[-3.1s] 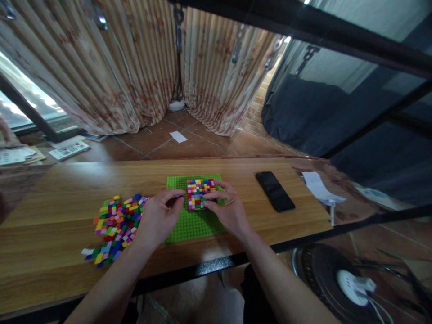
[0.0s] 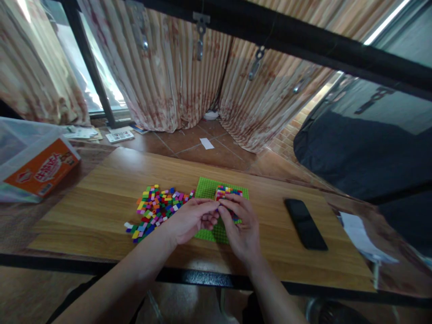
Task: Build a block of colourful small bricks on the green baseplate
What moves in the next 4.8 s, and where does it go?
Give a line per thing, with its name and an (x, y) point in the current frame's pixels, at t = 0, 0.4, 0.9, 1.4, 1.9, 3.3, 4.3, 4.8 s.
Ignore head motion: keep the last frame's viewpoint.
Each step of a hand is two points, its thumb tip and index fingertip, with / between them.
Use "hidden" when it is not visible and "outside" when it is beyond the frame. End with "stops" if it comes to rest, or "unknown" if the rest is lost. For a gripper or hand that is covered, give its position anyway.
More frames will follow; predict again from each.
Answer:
left hand: (223, 205)/(220, 212) (222, 207)/(217, 216) (211, 209)/(213, 215) (213, 210)/(216, 217) (213, 211)/(215, 219) (217, 210)/(220, 207) (172, 192)/(177, 193) (172, 191)/(177, 190)

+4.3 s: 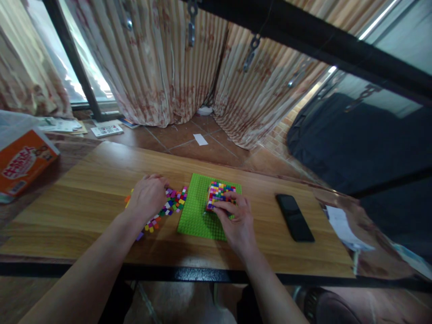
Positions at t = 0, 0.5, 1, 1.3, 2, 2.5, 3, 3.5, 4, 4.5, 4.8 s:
small blue brick: hidden hidden (179, 182) (199, 195) (207, 207) (207, 209) (209, 210) (218, 209) hidden hidden hidden
left hand: (163, 189)/(169, 190) (163, 188)/(169, 187) (179, 184)/(184, 179) (199, 195)/(203, 188) (207, 207)/(213, 195) (208, 207)/(213, 197) (210, 212)/(215, 195) (201, 200)/(201, 194) (215, 203)/(214, 201) (216, 204)/(212, 199) (213, 201)/(211, 199)
right hand: (216, 207)/(212, 206) (215, 207)/(213, 205) (215, 206)/(212, 208) (217, 204)/(213, 200) (213, 207)/(206, 201) (209, 210)/(206, 208) (211, 212)/(206, 210) (221, 209)/(219, 209) (218, 207)/(217, 208) (217, 207)/(218, 209) (235, 196)/(233, 193)

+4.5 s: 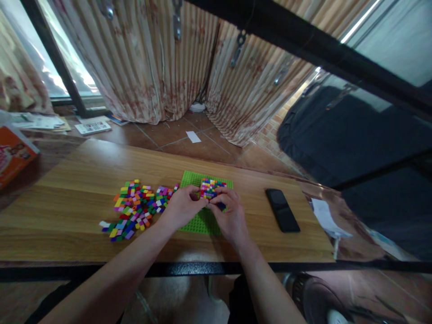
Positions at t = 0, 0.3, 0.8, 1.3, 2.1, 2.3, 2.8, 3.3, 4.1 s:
small lilac brick: hidden hidden hidden hidden (207, 199) (207, 197) (205, 199) (197, 193) (199, 198)
small orange brick: hidden hidden hidden hidden (210, 193) (211, 194) (210, 199) (222, 200) (217, 202)
left hand: (208, 200)/(205, 195) (205, 197)/(203, 195) (183, 193)/(188, 191) (171, 192)/(173, 197) (208, 202)/(210, 197) (210, 202)/(210, 196) (211, 202)/(211, 192) (202, 197)/(201, 192) (202, 200)/(204, 196)
right hand: (208, 203)/(210, 205) (226, 191)/(225, 189) (226, 189)/(225, 186) (225, 189)/(223, 186) (211, 198)/(207, 196) (210, 198)/(209, 194) (211, 202)/(206, 200) (223, 201)/(219, 200) (219, 202)/(216, 207)

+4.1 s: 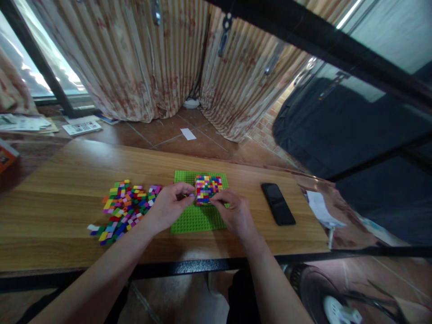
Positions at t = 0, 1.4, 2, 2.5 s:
small orange brick: (211, 200) (223, 194) (215, 199) hidden
right hand: (213, 200)/(210, 205) (224, 196)/(220, 195) (216, 200)/(213, 200) (219, 197)/(216, 199)

